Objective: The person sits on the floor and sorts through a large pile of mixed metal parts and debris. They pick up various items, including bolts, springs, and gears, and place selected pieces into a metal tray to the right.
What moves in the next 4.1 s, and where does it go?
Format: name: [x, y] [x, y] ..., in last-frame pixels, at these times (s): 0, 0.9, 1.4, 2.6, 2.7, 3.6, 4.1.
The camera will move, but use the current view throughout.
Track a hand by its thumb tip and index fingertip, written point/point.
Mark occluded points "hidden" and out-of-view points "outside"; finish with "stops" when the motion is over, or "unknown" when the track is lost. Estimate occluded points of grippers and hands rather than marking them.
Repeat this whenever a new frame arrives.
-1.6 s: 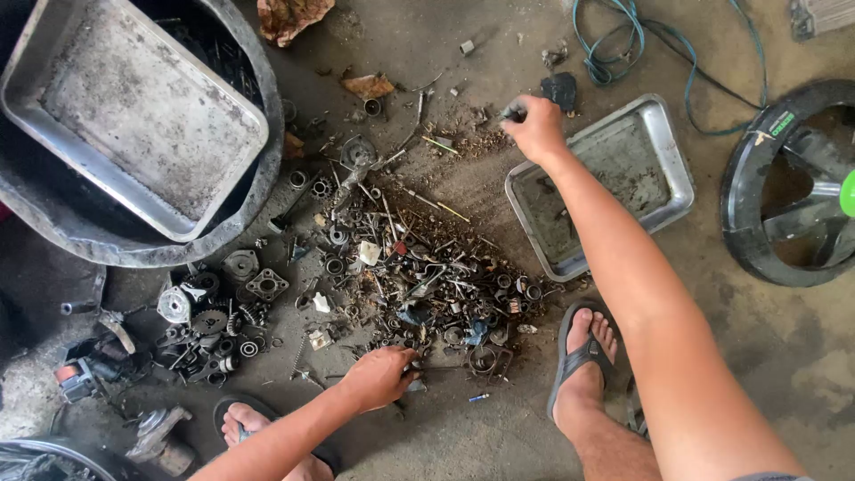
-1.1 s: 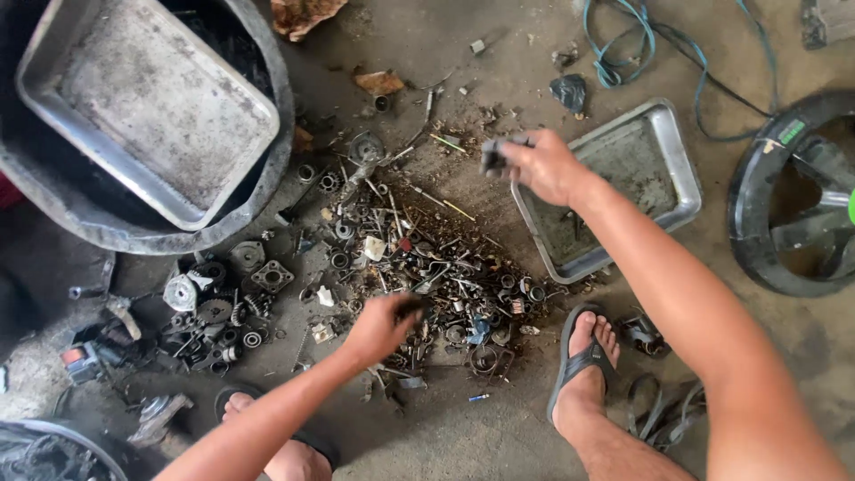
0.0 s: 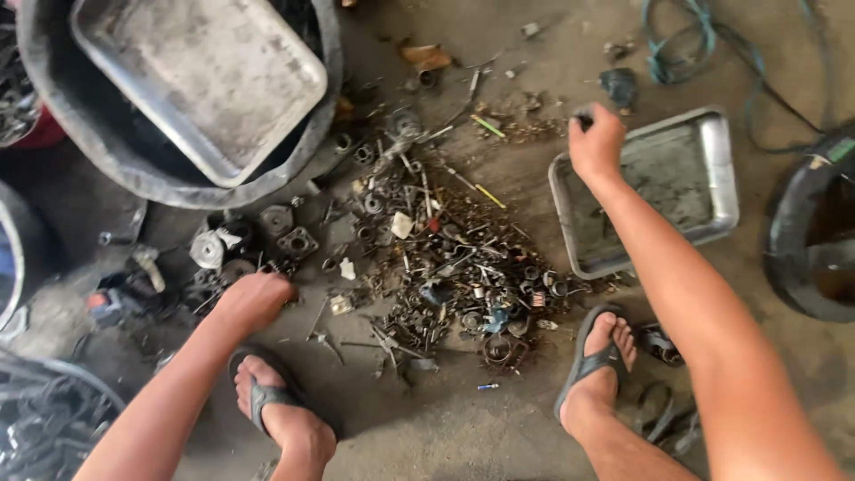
left hand: [278, 299]/[278, 301] [370, 298]/[370, 299] [369, 299]/[368, 298] [368, 302]/[365, 299] [366, 301]/[365, 299] [362, 310]/[359, 305] [367, 304]/[364, 302]
right hand: [571, 122]/[576, 116] [524, 118]/[530, 104] [536, 120]/[539, 97] [527, 79]/[523, 73] [518, 71]/[524, 64] [575, 172]/[575, 161] [435, 87]/[443, 85]

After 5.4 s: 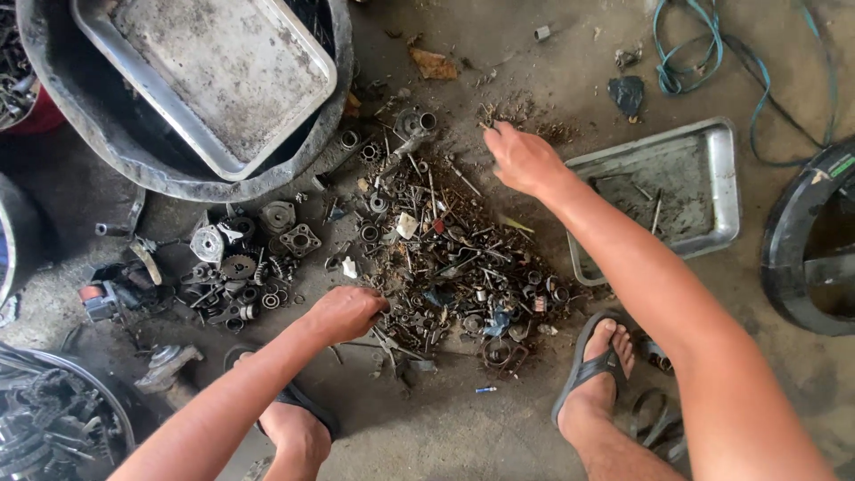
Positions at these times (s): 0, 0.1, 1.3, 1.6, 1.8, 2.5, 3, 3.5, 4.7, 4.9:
silver metal shaft with holes: [462, 176] [462, 176] [462, 176] [462, 176] [462, 176] [458, 183] [478, 219] [463, 157] [452, 159] [440, 177]
thin yellow rod: [517, 224] [517, 224] [526, 213] [591, 196] [631, 186] stops
white square plastic piece: [406, 224] [406, 224] [406, 224] hidden hidden hidden hidden hidden [408, 262] [406, 257]
left hand: [378, 316]/[377, 310] [379, 317]/[377, 312] [402, 265]/[400, 262] [423, 215]/[409, 213] [419, 216]/[406, 210] [421, 221]/[409, 217] [412, 254]/[405, 249] [407, 259]/[411, 233] [391, 260]/[404, 256] [392, 247]/[398, 238]
right hand: [500, 164]/[496, 141] [505, 165]/[505, 143] [528, 216]/[535, 209] [583, 202]/[600, 177] [491, 197]/[492, 187] [460, 176]/[467, 164] [482, 202]/[492, 195] [461, 167]/[462, 161] [447, 169]/[451, 168] [437, 183]/[442, 181]

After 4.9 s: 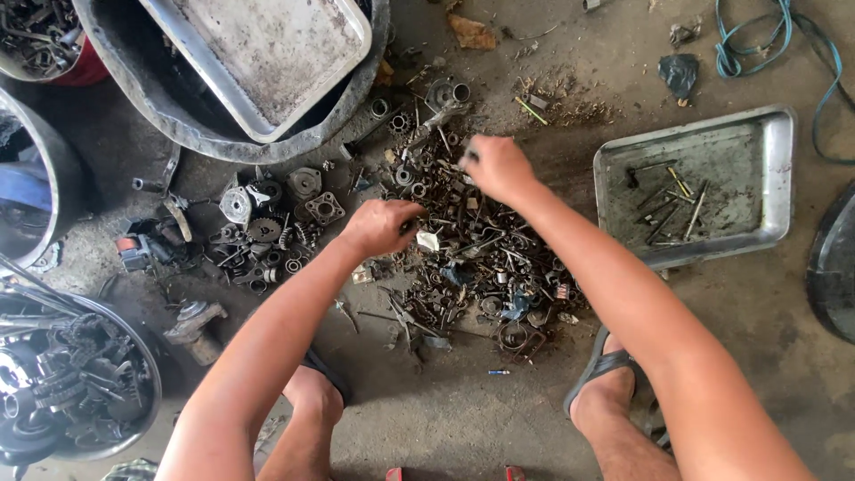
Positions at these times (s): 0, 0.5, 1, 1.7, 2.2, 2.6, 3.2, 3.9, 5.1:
silver metal shaft with holes: [469, 156] [472, 186] [476, 122] stops
grey rectangular metal block: hidden hidden [456, 214] [460, 222] [470, 225] [466, 238] [480, 224] [514, 230] hidden
left hand: [413, 225]/[419, 217] [438, 188]/[435, 169] [455, 226]/[450, 220] [463, 239]/[458, 226] [467, 243]/[461, 203] [468, 237]/[450, 236] [471, 232]/[471, 224] [530, 283]/[510, 235] [394, 153]/[407, 137]
right hand: [465, 161]/[471, 159] [490, 192]/[504, 188] [475, 213]/[480, 213] [472, 218]/[473, 219] [484, 225]/[487, 226] [481, 236]/[480, 221] [494, 228]/[495, 216] [530, 202]/[508, 220] [439, 141]/[443, 128]

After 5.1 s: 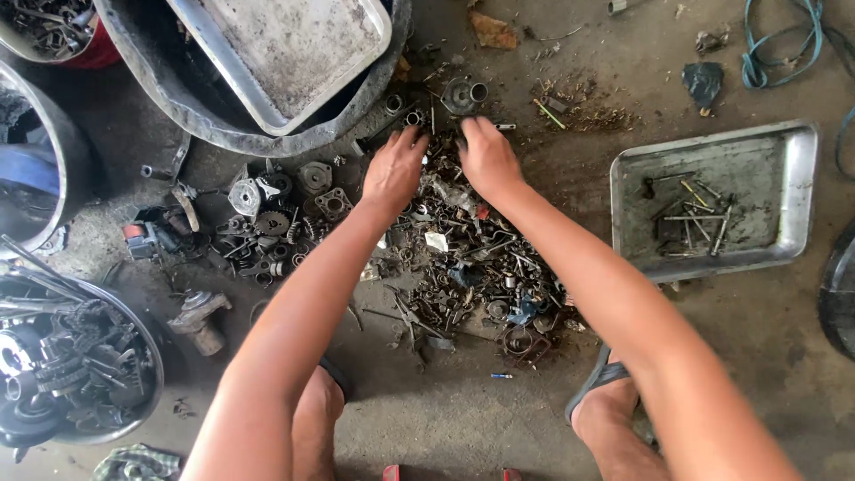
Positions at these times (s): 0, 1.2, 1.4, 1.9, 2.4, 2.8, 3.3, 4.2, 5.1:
left hand: [412, 154]/[427, 138] [424, 153]/[419, 143] [398, 165]/[395, 153] [428, 174]/[421, 165] [424, 195]/[415, 165] [432, 154]/[414, 156] [427, 162]/[417, 173] [422, 142]/[423, 149] [455, 185]/[443, 177]
right hand: [459, 144]/[463, 131] [446, 149]/[448, 128] [495, 139]/[483, 142] [495, 170]/[492, 160] [500, 177]/[508, 174] [627, 205]/[637, 206] [491, 158]/[494, 146] [477, 146]/[473, 123] [489, 189]/[494, 170]

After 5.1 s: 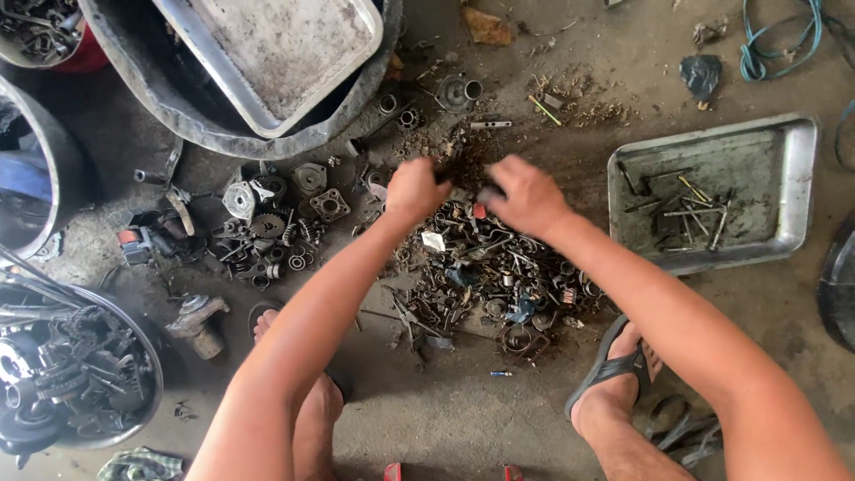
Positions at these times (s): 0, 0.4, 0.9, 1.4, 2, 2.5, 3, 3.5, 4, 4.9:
silver metal shaft with holes: [490, 124] [490, 124] [490, 124] [490, 124] [490, 124] [490, 124] [490, 124] [490, 124] [490, 124] [504, 136]
small dark metal fitting: [445, 171] [427, 184] [449, 204] [460, 214] [455, 215] hidden hidden hidden hidden hidden
left hand: [450, 188]/[439, 179] [430, 180]/[424, 187] [443, 204]/[447, 198] [458, 217]/[459, 207] [463, 230]/[458, 214] outside [501, 313]/[505, 293] [403, 162]/[410, 139] [416, 181]/[404, 152] [372, 163]/[406, 117]
right hand: [484, 192]/[488, 172] [468, 275]/[475, 260] [466, 213]/[456, 200] [470, 217]/[465, 214] [478, 222]/[473, 221] [528, 235]/[519, 245] [497, 239]/[476, 269] [594, 238]/[603, 230] [524, 175]/[532, 161] [514, 152]/[525, 135]

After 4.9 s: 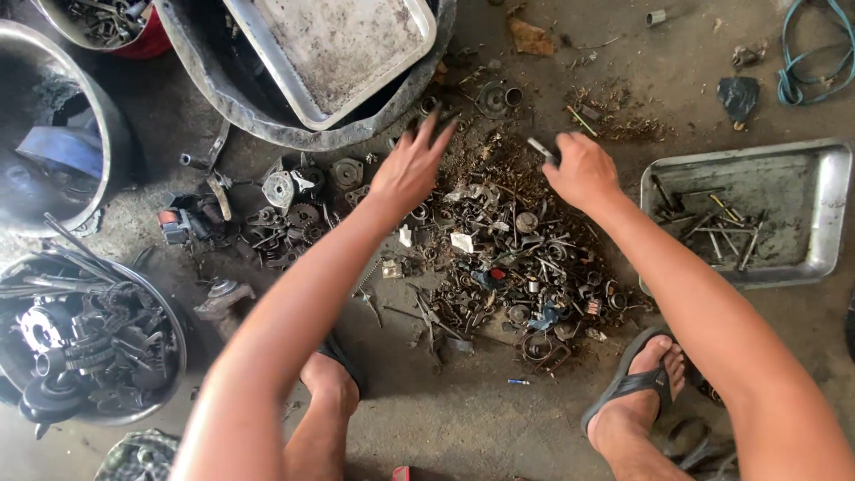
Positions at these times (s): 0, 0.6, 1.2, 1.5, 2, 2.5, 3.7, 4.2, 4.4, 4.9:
silver metal shaft with holes: [542, 150] [554, 178] [566, 183] stops
left hand: [411, 166]/[448, 124] [403, 212]/[414, 197] [304, 226]/[318, 211] [388, 201]/[407, 182] [393, 238]/[386, 217] [427, 262]/[446, 248] [450, 274]/[453, 273] [457, 272]/[461, 266] [453, 276]/[455, 270] [438, 235]/[431, 221]
right hand: [549, 167]/[561, 151] [559, 195]/[569, 177] [575, 200]/[589, 183] [511, 198]/[506, 179] [513, 238]/[509, 218] [494, 259]/[463, 224] [521, 287]/[520, 287] [495, 265]/[493, 257] [518, 253]/[521, 249] [514, 202]/[519, 191]

